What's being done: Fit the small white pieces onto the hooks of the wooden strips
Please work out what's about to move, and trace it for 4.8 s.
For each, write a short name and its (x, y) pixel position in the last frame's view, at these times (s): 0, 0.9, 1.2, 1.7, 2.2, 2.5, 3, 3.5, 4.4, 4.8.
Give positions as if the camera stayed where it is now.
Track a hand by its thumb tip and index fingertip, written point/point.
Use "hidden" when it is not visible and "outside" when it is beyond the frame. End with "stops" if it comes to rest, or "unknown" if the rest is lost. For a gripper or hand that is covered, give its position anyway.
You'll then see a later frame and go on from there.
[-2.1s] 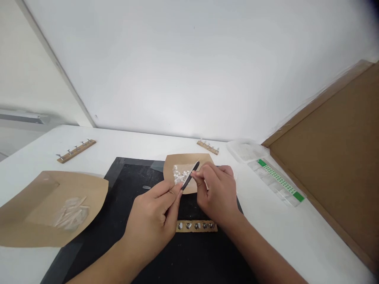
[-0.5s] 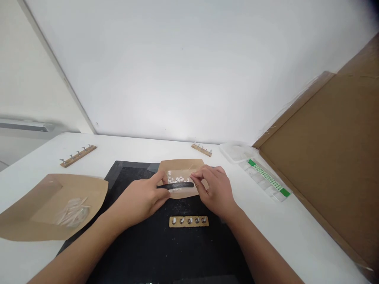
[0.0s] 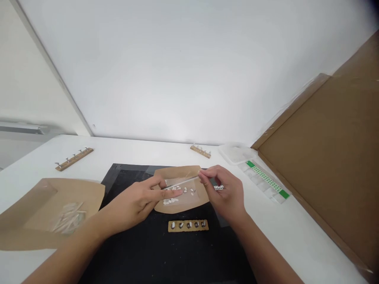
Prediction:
translucent artificial nail tip: (200, 172) (185, 180) (185, 180) (185, 182) (186, 184) (186, 183) (184, 186) (189, 184) (187, 184) (181, 189)
left hand: (158, 193)/(180, 194) (174, 193)/(185, 186) (172, 194)/(182, 189) (170, 195)/(179, 185) (170, 195)/(181, 183) (171, 194)/(180, 183) (169, 190)/(180, 179) (171, 192)/(180, 182) (174, 194)/(183, 187) (173, 194)/(183, 189)
right hand: (203, 174)/(201, 177) (191, 181)/(192, 194) (191, 180)/(193, 193) (186, 183)/(189, 189) (188, 182)/(189, 186) (187, 182)/(188, 185) (187, 183)/(189, 184) (190, 184)/(192, 185) (193, 185)/(190, 195) (189, 186)/(188, 198)

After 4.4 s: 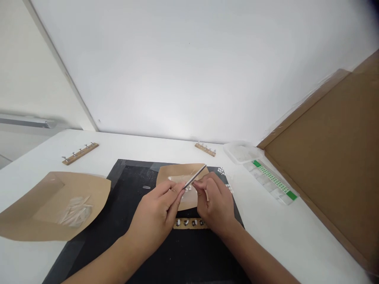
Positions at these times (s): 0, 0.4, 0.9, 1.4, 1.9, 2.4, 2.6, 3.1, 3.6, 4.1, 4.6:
translucent artificial nail tip: (193, 183) (187, 187) (187, 187) (189, 183) (193, 181) (192, 179) (190, 186) (189, 185) (186, 188) (186, 187) (191, 179)

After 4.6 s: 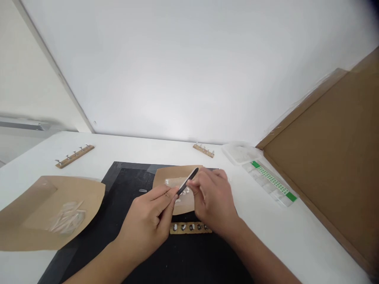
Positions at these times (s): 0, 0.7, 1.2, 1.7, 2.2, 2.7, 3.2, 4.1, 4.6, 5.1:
black nail file: (184, 185) (185, 184) (150, 165) (146, 172) (151, 172) stops
translucent artificial nail tip: (188, 182) (185, 189) (193, 187) (190, 193) (187, 198) (187, 204) (189, 209) (207, 218) (204, 229) (203, 227)
left hand: (175, 199)/(187, 189) (173, 196)/(184, 187) (145, 173)/(147, 163) (142, 178)/(143, 181) (174, 193)/(188, 190) (186, 203)/(189, 203) (190, 207)/(185, 207) (168, 189)/(175, 188) (168, 195)/(182, 186) (163, 200)/(172, 177)
right hand: (195, 182)/(197, 194) (192, 185)/(193, 198) (195, 188)/(201, 193) (191, 192)/(197, 197) (184, 200)/(194, 205) (183, 206)/(193, 213) (183, 215)/(188, 204) (202, 229)/(207, 215) (200, 238)/(203, 222) (200, 236)/(203, 220)

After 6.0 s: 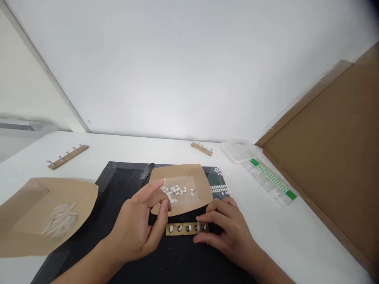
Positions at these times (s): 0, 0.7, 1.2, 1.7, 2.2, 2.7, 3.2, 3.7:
left hand: (163, 205)/(169, 206) (162, 204)/(165, 180) (163, 203)/(165, 207) (162, 201)/(167, 191) (163, 201)/(167, 200) (164, 199)/(166, 204) (158, 194)/(161, 195) (161, 191)/(165, 178)
right hand: (195, 240)/(200, 219) (199, 228)/(201, 233) (201, 225)/(202, 236) (200, 227)/(200, 233) (201, 227)/(204, 230) (237, 191)/(234, 191) (228, 188)/(227, 193) (228, 184)/(227, 183)

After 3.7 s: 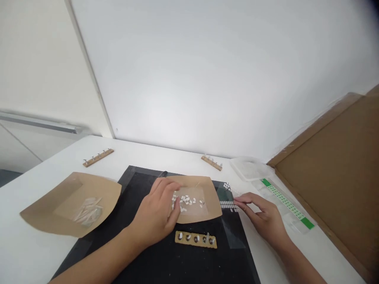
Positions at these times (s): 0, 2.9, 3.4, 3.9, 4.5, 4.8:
translucent artificial nail tip: hidden (83, 201) (102, 174) (168, 196) (207, 198) (202, 199)
right hand: (237, 201)/(236, 200) (91, 199)/(79, 205) (103, 171)/(100, 176) (167, 192)/(170, 194) (210, 197)/(205, 196) (206, 200)/(203, 201)

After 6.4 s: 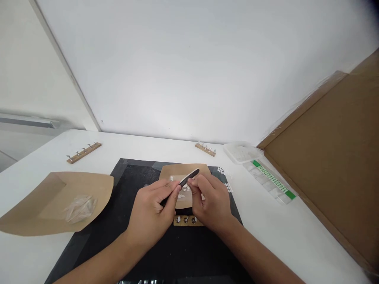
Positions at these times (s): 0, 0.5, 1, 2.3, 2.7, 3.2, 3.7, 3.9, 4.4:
black nail file: (180, 185) (182, 187) (182, 186) (183, 180) (182, 179) (184, 178) stops
translucent artificial nail tip: (189, 181) (193, 174) (196, 177) (184, 184) (186, 180) (185, 181) (185, 183) (182, 186) (194, 177)
right hand: (193, 181)/(194, 193) (195, 178)/(196, 188) (199, 178)/(201, 187) (189, 180)/(192, 193) (192, 179)/(192, 189) (190, 178)/(193, 189) (191, 179)/(194, 191) (190, 181)/(193, 193) (196, 179)/(196, 182)

